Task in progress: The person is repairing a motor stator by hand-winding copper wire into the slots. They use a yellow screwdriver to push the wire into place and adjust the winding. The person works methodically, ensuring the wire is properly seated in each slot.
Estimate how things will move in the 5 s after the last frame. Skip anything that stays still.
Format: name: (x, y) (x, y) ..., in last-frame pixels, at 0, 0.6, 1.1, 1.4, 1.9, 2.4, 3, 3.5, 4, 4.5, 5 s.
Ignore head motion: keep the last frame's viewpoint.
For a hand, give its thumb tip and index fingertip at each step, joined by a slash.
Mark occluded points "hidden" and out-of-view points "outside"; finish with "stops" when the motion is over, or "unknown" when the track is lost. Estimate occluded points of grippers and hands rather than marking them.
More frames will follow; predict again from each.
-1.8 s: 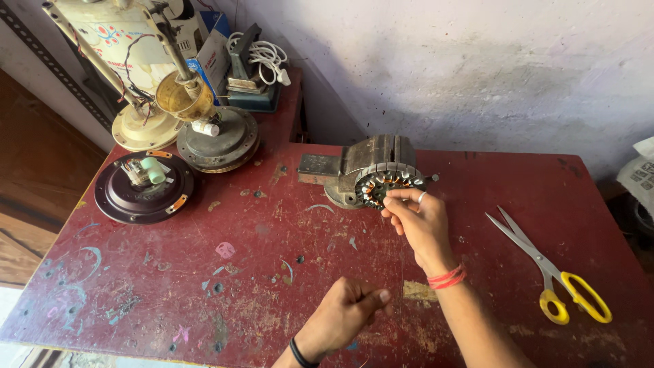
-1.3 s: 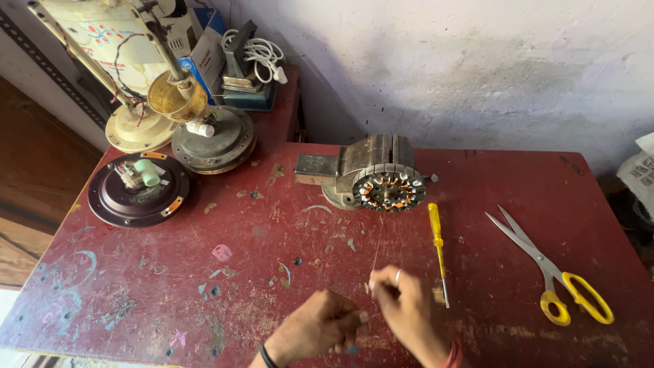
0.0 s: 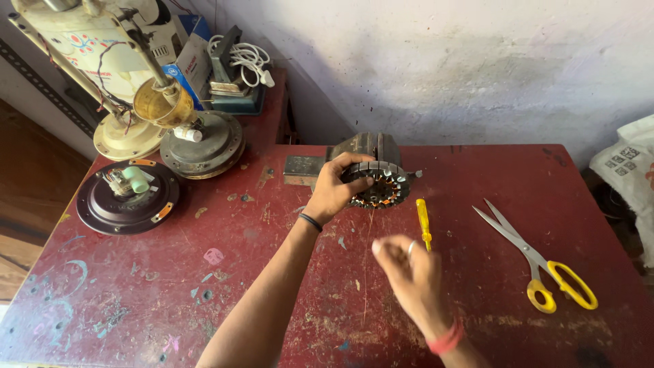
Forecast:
thin copper wire: (369, 240) (366, 220) (362, 237) (362, 261) (364, 179) (360, 174) (374, 205) (366, 235) (367, 248) (370, 247) (367, 260)
left hand: (371, 182)/(372, 161) (359, 182)/(364, 165) (360, 188)/(365, 161) (370, 197)/(369, 188) (365, 180)/(362, 179) (362, 174)/(360, 180) (373, 208)/(379, 215) (357, 243)/(368, 240) (363, 252)/(372, 251) (365, 250)/(375, 250) (358, 268)/(368, 264)
right hand: (379, 249)/(379, 253) (372, 195)/(372, 191) (362, 241)/(360, 241) (359, 269)/(356, 268) (376, 161)/(377, 160) (374, 151)/(374, 149) (372, 155)/(376, 160) (374, 160)/(381, 170) (358, 189)/(366, 149) stops

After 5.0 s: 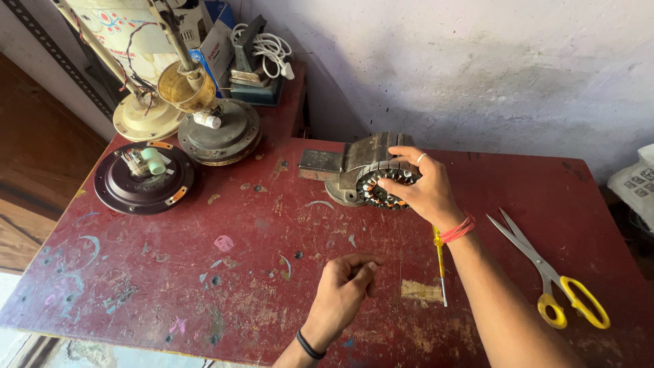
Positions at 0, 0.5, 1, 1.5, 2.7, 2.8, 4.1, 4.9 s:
thin copper wire: (382, 259) (389, 269) (381, 283) (368, 296) (366, 257) (361, 257) (383, 257) (397, 197)
left hand: (372, 266)/(382, 263) (373, 283)/(388, 279) (369, 301)/(382, 298) (338, 351)/(355, 347) (356, 267)/(367, 263) (354, 266)/(365, 264) (350, 349)/(371, 341) (391, 192)/(394, 199)
right hand: (381, 183)/(389, 152) (396, 179)/(395, 156) (391, 182)/(400, 154) (393, 182)/(406, 150) (397, 181)/(399, 166) (398, 182)/(400, 167) (392, 216)/(387, 215) (415, 177)/(411, 175)

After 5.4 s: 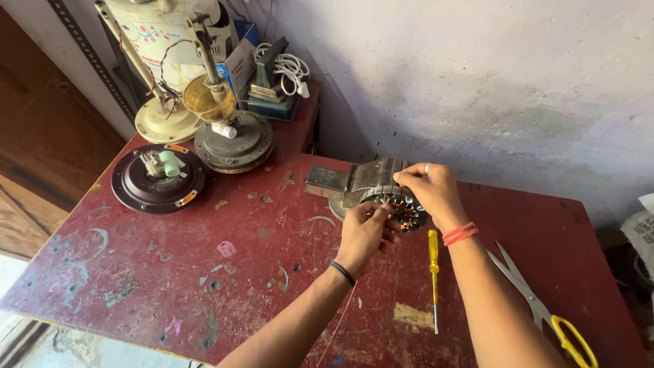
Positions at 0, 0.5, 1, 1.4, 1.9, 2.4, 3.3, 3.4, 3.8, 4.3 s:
thin copper wire: (388, 209) (387, 217) (394, 257) (387, 268) (385, 278) (381, 277) (348, 274) (346, 272) (353, 264) (395, 260)
left hand: (385, 205)/(391, 213) (385, 215)/(389, 220) (391, 258)/(392, 260) (383, 285)/(384, 278) (367, 308)/(381, 304) (355, 333)/(371, 327) (400, 210)/(406, 180) (401, 208)/(405, 179) (401, 205)/(393, 185) (398, 205)/(392, 186)
right hand: (399, 178)/(399, 178) (393, 182)/(396, 184) (405, 185)/(406, 186) (427, 193)/(426, 191) (399, 229)/(396, 228) (393, 235)/(390, 231) (356, 325)/(356, 328) (367, 300)/(362, 301) (366, 268)/(364, 263) (409, 288)/(408, 283)

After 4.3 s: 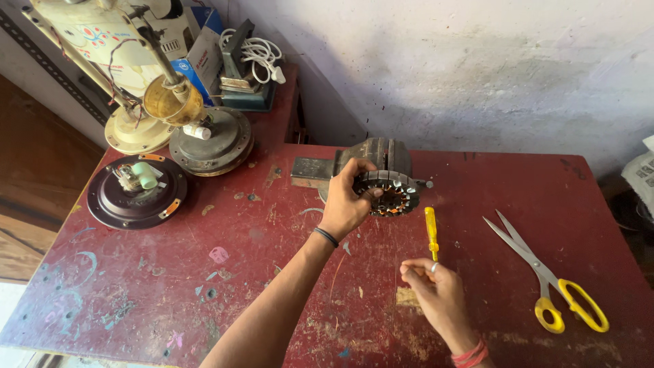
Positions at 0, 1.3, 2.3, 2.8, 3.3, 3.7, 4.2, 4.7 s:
thin copper wire: (388, 245) (375, 231) (373, 189) (373, 193) (374, 223) (374, 264) (382, 269) (376, 270)
left hand: (383, 191)/(373, 172) (347, 248)/(360, 221) (369, 188)/(377, 193) (370, 195)/(378, 202) (373, 226)/(378, 231) (367, 271)/(375, 271) (359, 307)/(373, 302) (355, 340)/(367, 335)
right hand: (405, 273)/(404, 267) (378, 235)/(374, 231) (384, 154)/(385, 153) (375, 157)/(375, 159) (387, 165)/(389, 168) (396, 159)/(398, 160) (399, 203)/(398, 206) (386, 207)/(383, 206)

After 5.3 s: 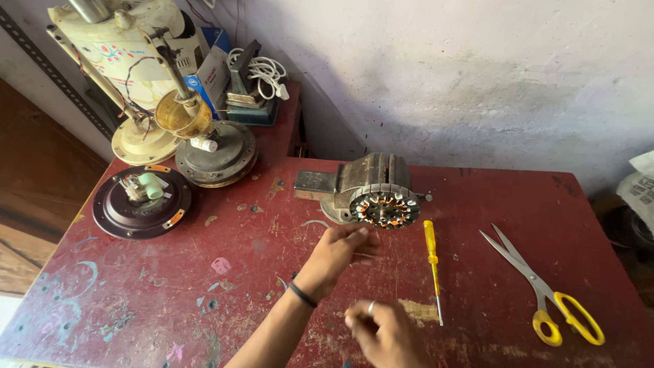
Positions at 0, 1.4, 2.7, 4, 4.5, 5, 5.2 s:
thin copper wire: (363, 271) (376, 243) (377, 199) (372, 283) (369, 298) (367, 307) (367, 307)
left hand: (362, 231)/(373, 235) (382, 217)/(382, 210) (374, 196)/(389, 212) (355, 305)/(375, 297) (339, 326)/(360, 318) (340, 335)/(359, 332) (341, 335)/(359, 333)
right hand: (350, 322)/(349, 320) (378, 260)/(376, 259) (382, 176)/(384, 170) (387, 181)/(386, 177) (390, 188)/(391, 172) (385, 203)/(393, 178) (383, 203)/(393, 177)

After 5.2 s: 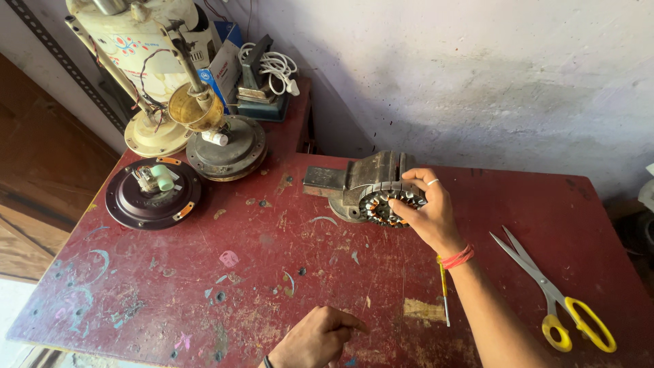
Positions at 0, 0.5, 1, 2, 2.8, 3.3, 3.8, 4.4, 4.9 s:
thin copper wire: (373, 307) (374, 312) (383, 282) (387, 236) (382, 192) (379, 194) (390, 212) (384, 267) (375, 287)
left hand: (346, 334)/(364, 332) (348, 343)/(367, 339) (345, 363)/(372, 366) (387, 209)/(385, 211) (381, 192)/(383, 200) (378, 192)/(381, 202) (387, 211)/(388, 213) (368, 280)/(381, 271) (355, 308)/(366, 302)
right hand: (392, 202)/(402, 176) (393, 205)/(405, 176) (391, 212)/(389, 212) (400, 216)/(395, 215) (400, 170)/(400, 170) (389, 174)/(392, 175) (392, 178)/(395, 180) (413, 170)/(412, 169) (392, 201)/(395, 168)

